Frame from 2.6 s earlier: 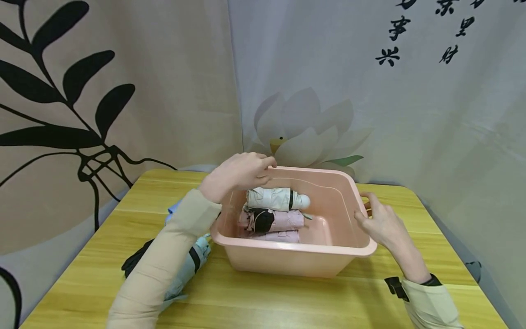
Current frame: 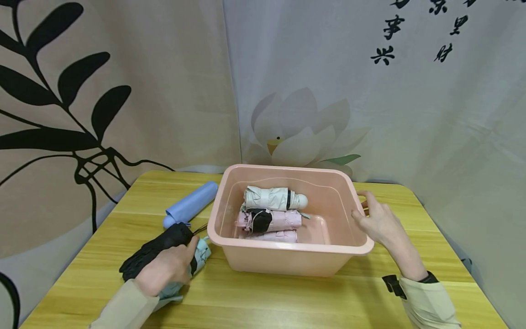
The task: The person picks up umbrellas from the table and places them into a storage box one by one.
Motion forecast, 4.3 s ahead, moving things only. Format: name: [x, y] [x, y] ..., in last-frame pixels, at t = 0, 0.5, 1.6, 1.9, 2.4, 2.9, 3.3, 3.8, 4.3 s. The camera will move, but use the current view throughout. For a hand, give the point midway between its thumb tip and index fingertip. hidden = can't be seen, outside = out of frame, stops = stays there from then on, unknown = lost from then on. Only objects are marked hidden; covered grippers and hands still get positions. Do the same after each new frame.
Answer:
light turquoise folded umbrella: [182, 272] [180, 271] [177, 240] [176, 235] [176, 222] [174, 202] [179, 191] [193, 180] [210, 175]
left hand: [191, 260] [190, 254] [190, 222] [188, 218] [189, 209] [189, 195] [195, 186] [212, 177] [227, 169]

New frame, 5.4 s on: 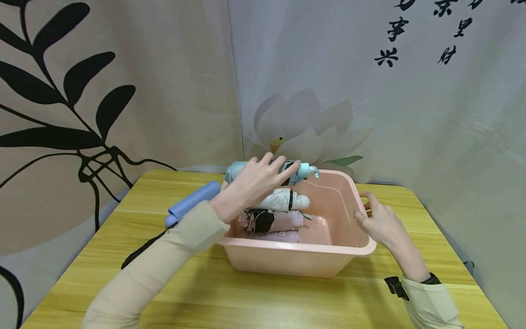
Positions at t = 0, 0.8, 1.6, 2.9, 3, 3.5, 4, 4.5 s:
light turquoise folded umbrella: [265, 174] [280, 178] [277, 183] stops
left hand: [281, 170] [293, 174] [288, 182] [287, 179] [284, 176] [251, 166] [213, 179] [188, 207]

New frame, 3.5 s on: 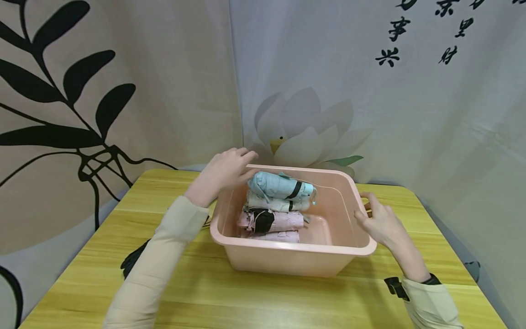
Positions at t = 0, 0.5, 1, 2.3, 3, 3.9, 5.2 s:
black folded umbrella: [143, 253] [143, 253] [143, 253] [160, 248] [159, 244] [164, 215] [196, 178]
left hand: [252, 165] [214, 178] [188, 206] [170, 238] [171, 233] [177, 209] [210, 174]

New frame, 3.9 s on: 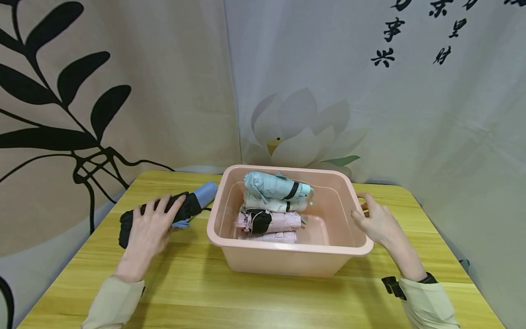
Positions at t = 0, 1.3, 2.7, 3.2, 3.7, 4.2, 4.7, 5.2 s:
black folded umbrella: [159, 217] [190, 179] [250, 183] [263, 193] [268, 202] [269, 204] [267, 208] [267, 214]
left hand: [174, 210] [206, 176] [263, 180] [278, 191] [285, 198] [285, 204] [280, 214] [279, 211]

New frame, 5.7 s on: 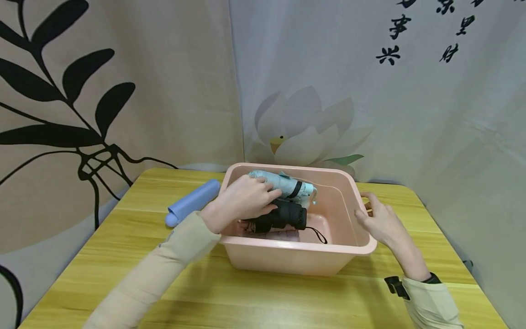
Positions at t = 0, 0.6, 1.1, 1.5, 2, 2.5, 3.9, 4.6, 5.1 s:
black folded umbrella: [270, 215] [268, 230] stops
periwinkle blue folded umbrella: [193, 202] [193, 202] [193, 202] [193, 202] [195, 200] [194, 200] [193, 202] [192, 195] [190, 182]
left hand: [269, 201] [232, 180] [202, 183] [202, 190] [203, 193] [203, 193] [203, 195] [201, 186] [200, 176]

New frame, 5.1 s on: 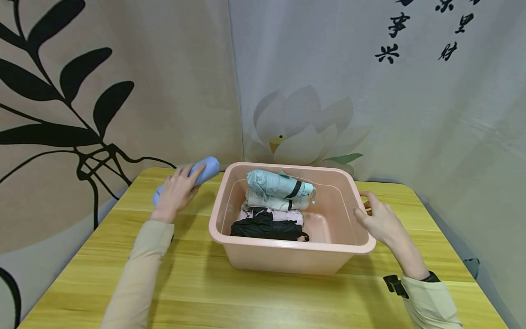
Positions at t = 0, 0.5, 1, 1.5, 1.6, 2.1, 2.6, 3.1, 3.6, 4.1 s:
periwinkle blue folded umbrella: [187, 180] [190, 167] [203, 159] [222, 157] [226, 157] [253, 163] [272, 172] [279, 188] [275, 194] [273, 197]
left hand: [198, 175] [203, 164] [216, 160] [239, 160] [244, 161] [266, 163] [286, 176] [291, 185] [287, 193] [285, 202]

